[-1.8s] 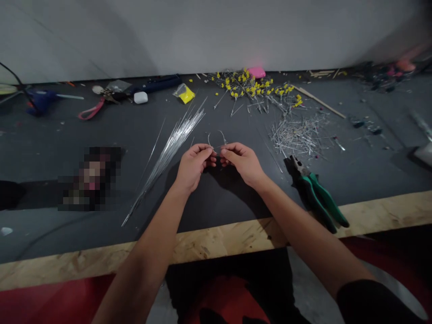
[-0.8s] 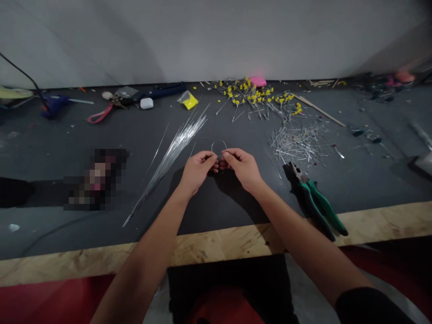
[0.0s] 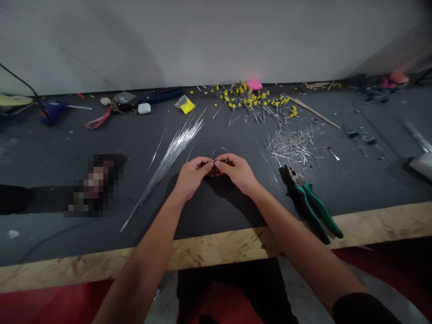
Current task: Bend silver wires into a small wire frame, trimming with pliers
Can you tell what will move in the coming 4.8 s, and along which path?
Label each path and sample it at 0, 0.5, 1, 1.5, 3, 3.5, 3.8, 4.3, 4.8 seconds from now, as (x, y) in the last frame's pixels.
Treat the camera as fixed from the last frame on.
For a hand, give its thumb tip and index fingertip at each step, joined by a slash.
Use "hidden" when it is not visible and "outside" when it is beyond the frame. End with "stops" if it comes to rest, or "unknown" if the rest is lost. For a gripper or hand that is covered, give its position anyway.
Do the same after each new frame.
left hand: (214, 164)/(215, 164) (216, 166)/(216, 163) (216, 173)/(215, 170) (214, 167)/(213, 165) (211, 161)/(209, 153) (211, 162)/(210, 158) (209, 163)/(209, 159) (212, 166)/(214, 165) (215, 164)/(214, 164)
right hand: (215, 164)/(216, 163) (218, 164)/(219, 165) (218, 172)/(218, 172) (219, 165)/(217, 166) (218, 164)/(215, 161) (217, 166)/(211, 164) (216, 168)/(209, 165) (218, 164)/(216, 162) (219, 165)/(214, 159)

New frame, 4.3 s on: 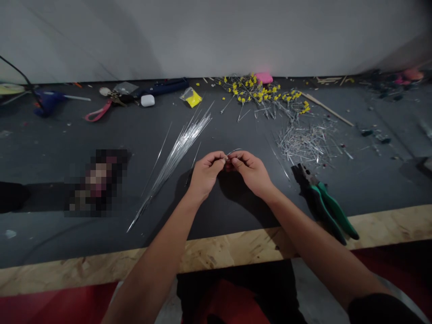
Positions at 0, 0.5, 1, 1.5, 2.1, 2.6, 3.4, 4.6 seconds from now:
small silver wire loop: (233, 156) (231, 155) (224, 159) (225, 157) (230, 156) (225, 164) (222, 169) (230, 175)
left hand: (224, 162)/(227, 161) (227, 160)/(226, 160) (222, 160)/(219, 158) (222, 161)/(222, 159) (227, 166)/(231, 166) (226, 172)/(227, 170) (220, 174)/(220, 176) (169, 173)/(166, 167)
right hand: (231, 160)/(228, 158) (232, 161)/(226, 155) (230, 165)/(221, 159) (232, 161)/(227, 158) (234, 158)/(229, 154) (230, 165)/(222, 163) (223, 170)/(223, 170) (252, 176)/(249, 166)

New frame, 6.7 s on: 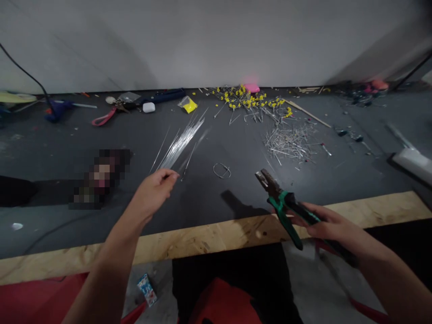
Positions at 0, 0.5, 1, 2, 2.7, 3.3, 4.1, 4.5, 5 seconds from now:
green-handled pliers: (288, 206) (260, 211) (266, 213) (256, 214) (263, 205) (250, 209) (249, 210) (248, 208) (254, 205)
long straight silver wire: (184, 164) (197, 172) (160, 158) (232, 184) (232, 184) (244, 182) (252, 179) (247, 180) (238, 174)
left hand: (177, 176)/(178, 178) (192, 182)/(193, 182) (150, 173)/(151, 174) (218, 197)/(223, 198) (214, 196)/(209, 190) (218, 193)/(217, 192) (219, 193)/(216, 193) (220, 195)/(218, 195) (211, 186)/(208, 186)
right hand: (304, 228)/(283, 208) (275, 238)/(254, 213) (278, 238)/(258, 211) (263, 240)/(247, 223) (266, 226)/(255, 209) (253, 237)/(244, 222) (255, 237)/(241, 221) (255, 233)/(246, 225) (260, 228)/(248, 216)

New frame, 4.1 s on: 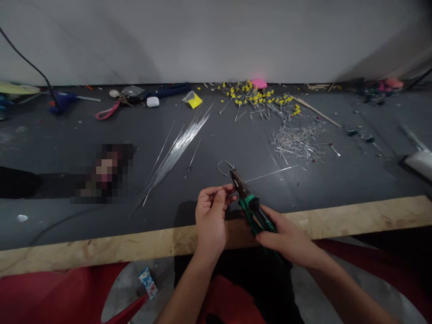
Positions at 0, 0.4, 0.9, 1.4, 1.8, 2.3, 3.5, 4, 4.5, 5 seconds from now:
small silver wire loop: (225, 167) (225, 167) (225, 167) (225, 167) (225, 167) (225, 167) (223, 169) (232, 152) (234, 143) (228, 144)
green-handled pliers: (254, 209) (253, 207) (259, 204) (300, 182) (291, 188) (296, 188) stops
long straight silver wire: (260, 177) (254, 179) (244, 172) (258, 172) (300, 216) (283, 202) (192, 178) (194, 187) stops
short silver wire piece: hidden hidden (218, 183) (199, 189) (225, 206) (212, 204) (192, 191) (213, 155) (226, 143) (221, 138)
left hand: (224, 191)/(221, 191) (225, 193)/(223, 193) (216, 183)/(213, 184) (200, 189)/(198, 189) (236, 208)/(236, 209) (226, 208)/(225, 209) (205, 201)/(206, 200) (220, 167)/(222, 166) (223, 147)/(225, 147) (224, 150)/(226, 150)
right hand: (260, 237)/(246, 221) (260, 233)/(251, 225) (265, 228)/(253, 215) (302, 194)/(299, 192) (292, 191)/(281, 193) (279, 197)/(271, 206) (227, 175)/(226, 163) (226, 161)/(225, 160) (234, 147)/(228, 146) (231, 150)/(231, 143)

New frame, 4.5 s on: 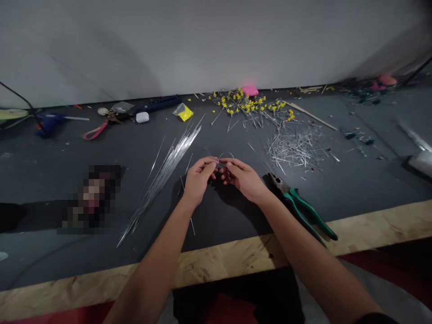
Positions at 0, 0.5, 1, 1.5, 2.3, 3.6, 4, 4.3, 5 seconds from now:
small silver wire loop: (226, 161) (220, 161) (222, 166) (218, 157) (217, 153) (207, 155) (208, 160) (207, 161) (209, 155)
short silver wire piece: (219, 159) (213, 155) (222, 167) (220, 164) (216, 163) (210, 164) (210, 163) (211, 162) (212, 157)
left hand: (216, 164)/(218, 163) (218, 167)/(220, 166) (219, 169)/(220, 167) (218, 167)/(213, 160) (211, 162)/(210, 161) (204, 160)/(203, 158) (206, 160)/(205, 158) (206, 160)/(206, 158) (209, 160)/(207, 155)
right hand: (227, 164)/(221, 163) (224, 167)/(225, 159) (231, 162)/(230, 161) (228, 163)/(230, 161) (218, 167)/(219, 164) (222, 158)/(222, 159) stops

